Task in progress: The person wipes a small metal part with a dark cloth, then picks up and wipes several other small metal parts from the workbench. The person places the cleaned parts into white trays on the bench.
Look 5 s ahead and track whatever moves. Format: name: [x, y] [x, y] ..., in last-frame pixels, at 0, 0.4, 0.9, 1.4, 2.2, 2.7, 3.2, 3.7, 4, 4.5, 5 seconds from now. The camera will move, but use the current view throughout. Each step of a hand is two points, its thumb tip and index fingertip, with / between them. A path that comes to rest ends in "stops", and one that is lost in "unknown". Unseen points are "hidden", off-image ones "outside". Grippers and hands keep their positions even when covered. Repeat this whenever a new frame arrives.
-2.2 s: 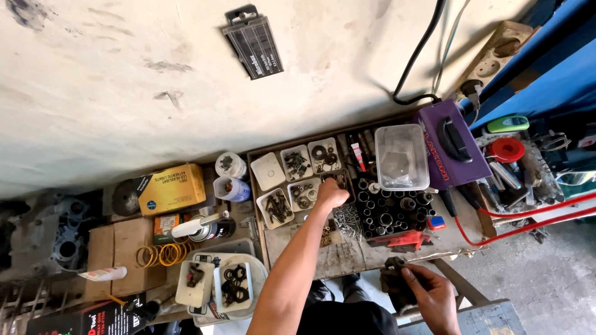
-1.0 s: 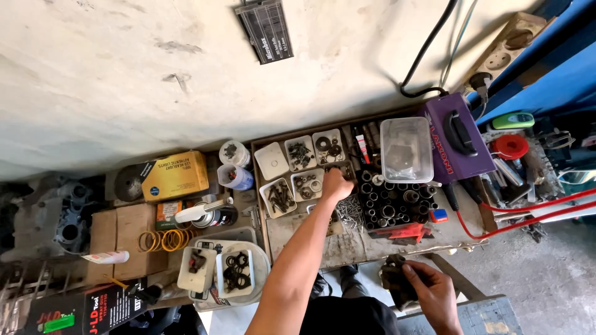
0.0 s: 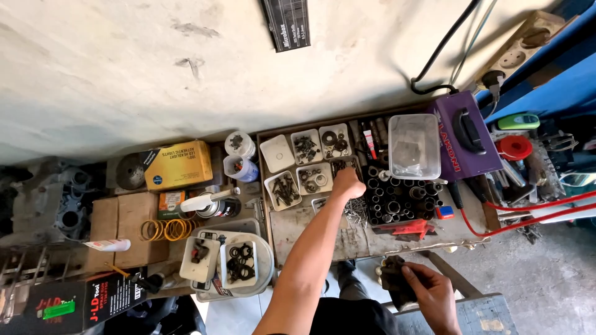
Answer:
dark cloth: [399, 282] [395, 281] [349, 274] [325, 250] hidden hidden [314, 269] [314, 273] [316, 275] [321, 291] [322, 277]
left hand: [353, 191]/[355, 186] [350, 180]/[343, 169] [343, 255]/[351, 255] [296, 239]/[304, 240] [295, 281]/[295, 279] [335, 238]/[331, 249] [302, 257]/[302, 268] [306, 264]/[307, 273] [308, 266]/[308, 273] [306, 274]/[318, 280] [319, 277]/[323, 270]
right hand: [406, 272]/[401, 267] [401, 273]/[399, 263] [358, 266]/[357, 257] [362, 254]/[360, 248] unknown

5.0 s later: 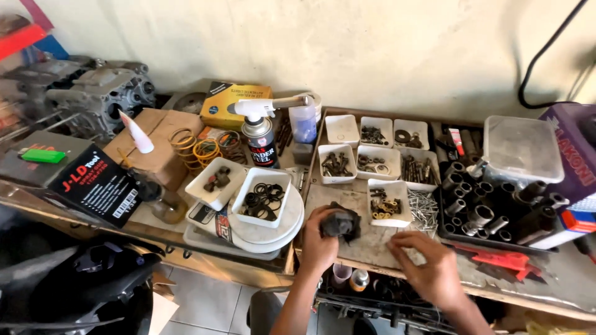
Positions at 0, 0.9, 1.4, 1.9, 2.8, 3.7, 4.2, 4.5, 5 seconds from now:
dark cloth: [341, 223] [319, 210] [317, 209] [318, 206] [323, 207] [326, 206] [323, 207] stops
left hand: [337, 224]/[344, 212] [307, 207]/[324, 203] [318, 206]/[316, 196] [322, 209]/[315, 194] [327, 210]/[319, 194] [331, 209]/[323, 193] [331, 212]/[322, 195] stops
right hand: [388, 247]/[388, 240] [400, 196]/[403, 191] [397, 202]/[400, 197] [400, 205]/[404, 201] [404, 202]/[399, 190] [405, 196]/[403, 189] [406, 201]/[403, 196] [408, 206]/[405, 196] [406, 208]/[405, 198]

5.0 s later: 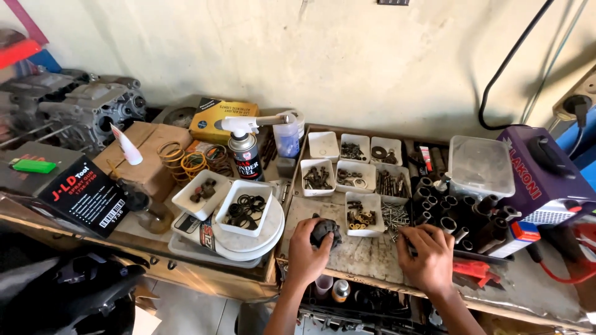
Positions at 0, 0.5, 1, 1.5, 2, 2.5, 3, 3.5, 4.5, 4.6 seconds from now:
dark cloth: [325, 233] [329, 216] [331, 218] [329, 219] [330, 221] [321, 223] [321, 233] stops
left hand: [330, 237]/[324, 223] [335, 217]/[321, 208] [336, 219]/[323, 209] [335, 218]/[322, 210] [330, 224]/[324, 210] [319, 225]/[322, 216] [324, 232]/[322, 237] stops
right hand: [403, 237]/[401, 228] [404, 236]/[404, 231] [390, 238]/[393, 235] [394, 233]/[397, 232] [392, 235]/[394, 229] [375, 234]/[369, 223] [354, 202]/[354, 190] [329, 161]/[329, 160] [323, 158]/[325, 155] [322, 160]/[323, 157]

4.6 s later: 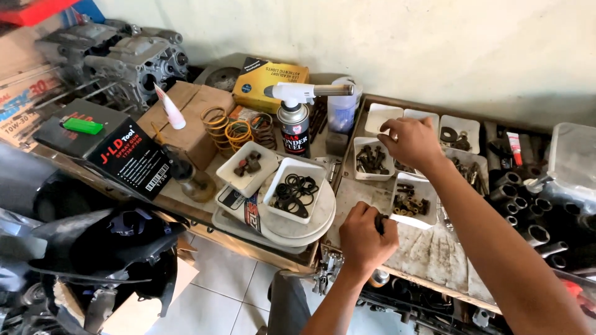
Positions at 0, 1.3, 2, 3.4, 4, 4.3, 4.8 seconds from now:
dark cloth: [380, 223] [380, 221] [380, 220] [385, 224] [388, 250] [398, 258] [396, 250]
white tray of brass fittings: [413, 200] [413, 200] [413, 200] [412, 201] [408, 198] [377, 203] [371, 200]
left hand: [386, 225]/[380, 227] [386, 224]/[379, 227] [385, 223]/[379, 228] [392, 222]/[390, 208] [394, 243]/[394, 240] [407, 258]/[400, 254] [403, 243]/[398, 240]
right hand: [384, 138]/[386, 134] [374, 175]/[375, 170] [380, 174]/[381, 170] [426, 233]/[437, 213] [427, 232]/[431, 222] [400, 237]/[398, 224] [431, 240]/[435, 223]

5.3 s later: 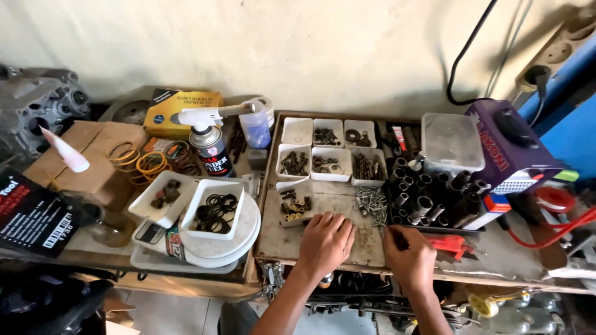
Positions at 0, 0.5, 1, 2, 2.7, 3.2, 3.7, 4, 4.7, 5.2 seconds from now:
dark cloth: [317, 235] [316, 234] [315, 230] [317, 227] [318, 225] [319, 223] [320, 221] [318, 222] stops
left hand: [351, 225]/[346, 224] [359, 221]/[361, 218] [356, 232]/[367, 218] [364, 230]/[365, 223] [357, 227]/[366, 216] [359, 234]/[367, 225] [358, 229]/[366, 221] [357, 228]/[364, 219] [363, 224]/[372, 212] [358, 222]/[370, 213]
right hand: [387, 232]/[392, 226] [385, 232]/[387, 227] [376, 235]/[380, 228] [377, 233]/[378, 228] [376, 232]/[378, 227] [377, 235]/[378, 223] [381, 229]/[381, 226] [382, 230]/[382, 225] [377, 229]/[380, 222] [373, 232]/[376, 221]

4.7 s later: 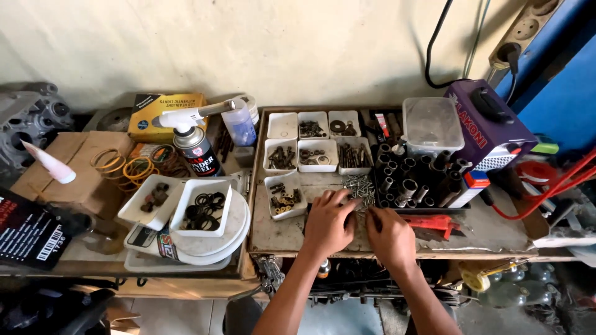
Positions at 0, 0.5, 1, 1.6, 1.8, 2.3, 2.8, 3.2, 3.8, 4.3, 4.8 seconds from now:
thin metal screw: hidden hidden hidden [376, 205] [385, 206] [379, 209] [365, 212] [364, 210] [363, 210] [365, 212] hidden
left hand: [353, 214]/[360, 202] [347, 213]/[359, 203] [353, 210]/[357, 205] [356, 216]/[360, 213] [357, 220]/[357, 218] [357, 220]/[355, 216] [347, 222]/[358, 211] [350, 217]/[357, 209] [359, 212]/[361, 209] [359, 216]/[361, 218] [351, 204]/[350, 202]
right hand: [367, 218]/[369, 211] [363, 222]/[365, 210] [363, 214]/[364, 206] [386, 205]/[383, 205] [388, 208]/[387, 204] [376, 214]/[379, 207] [367, 219]/[368, 212] [370, 218]/[370, 211] [369, 218]/[367, 211] [368, 217]/[366, 213] [384, 212]/[386, 199]

